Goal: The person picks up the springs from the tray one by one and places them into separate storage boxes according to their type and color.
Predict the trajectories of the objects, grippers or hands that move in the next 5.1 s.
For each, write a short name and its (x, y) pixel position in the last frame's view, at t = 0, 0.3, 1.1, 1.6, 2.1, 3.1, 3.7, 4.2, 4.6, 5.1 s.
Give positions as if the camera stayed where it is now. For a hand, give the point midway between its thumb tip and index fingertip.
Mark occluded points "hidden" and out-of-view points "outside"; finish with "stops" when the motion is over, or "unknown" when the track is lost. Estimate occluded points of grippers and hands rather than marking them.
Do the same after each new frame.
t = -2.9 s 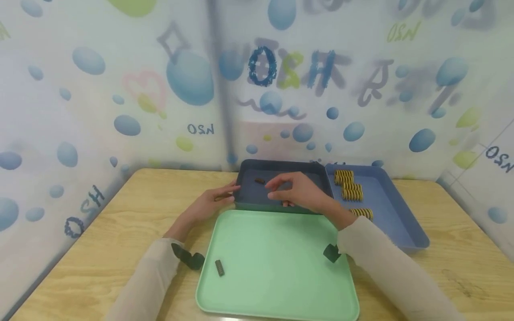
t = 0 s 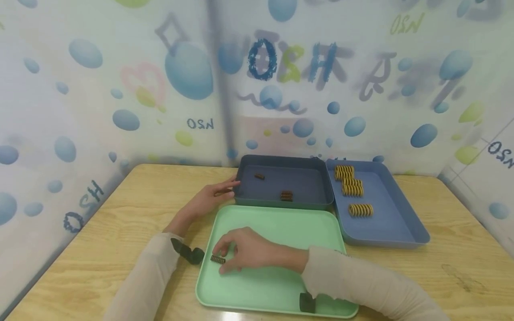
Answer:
small brown spring: (218, 259) (217, 260) (217, 260) (218, 259) (240, 216) (276, 174) (282, 171) stops
right hand: (212, 264) (214, 262) (213, 263) (214, 260) (237, 218) (272, 175) (277, 173) stops

